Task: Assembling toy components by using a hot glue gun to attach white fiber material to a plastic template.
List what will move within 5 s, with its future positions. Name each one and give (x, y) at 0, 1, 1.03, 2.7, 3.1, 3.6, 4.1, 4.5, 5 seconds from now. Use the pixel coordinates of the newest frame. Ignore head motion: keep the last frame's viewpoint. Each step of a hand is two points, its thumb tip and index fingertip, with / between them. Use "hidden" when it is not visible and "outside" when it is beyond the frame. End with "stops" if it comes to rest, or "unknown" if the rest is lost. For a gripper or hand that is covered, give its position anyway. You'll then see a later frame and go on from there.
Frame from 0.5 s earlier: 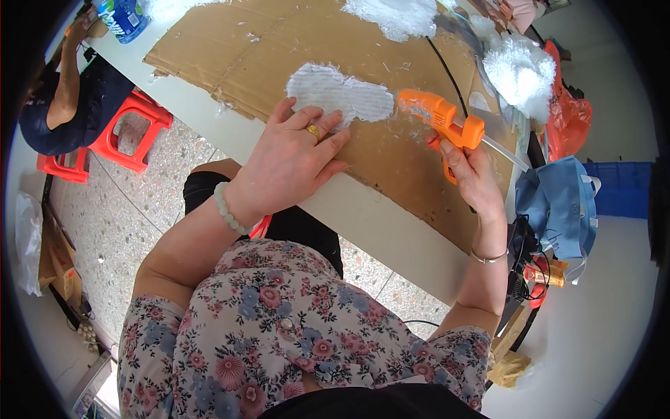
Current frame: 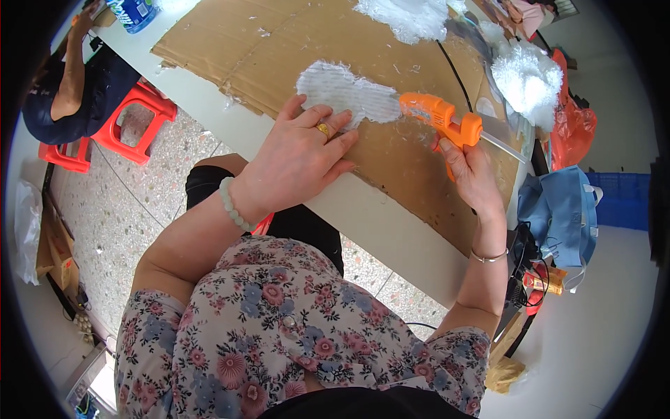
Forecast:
orange hot glue gun: (442, 115) (423, 102) (421, 102) (380, 77) (399, 82) (392, 79) (378, 72) (375, 73) (390, 70)
right hand: (444, 139)/(441, 129) (426, 125)/(427, 121) (425, 124)/(426, 121) (385, 98)/(397, 108) (404, 102)/(405, 111) (395, 101)/(400, 104) (383, 94)/(394, 111) (378, 95)/(389, 108) (393, 91)/(407, 112)

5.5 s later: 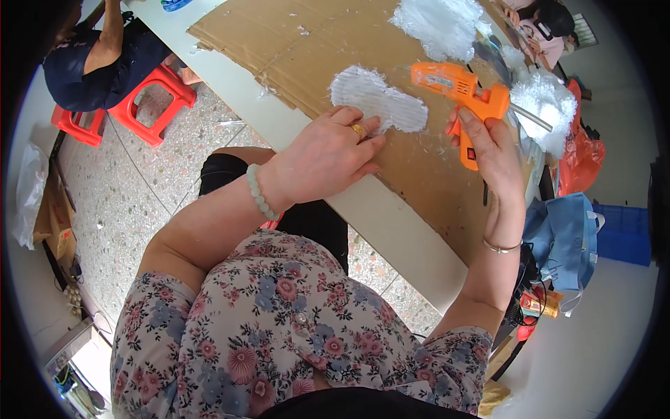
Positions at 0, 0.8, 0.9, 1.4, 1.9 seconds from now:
orange hot glue gun: (464, 89) (446, 60) (422, 57) (408, 65) (426, 68)
right hand: (459, 110)/(450, 121) (431, 82)/(429, 73) (414, 82)/(415, 70) (404, 92)/(402, 82) (420, 93)/(420, 81)

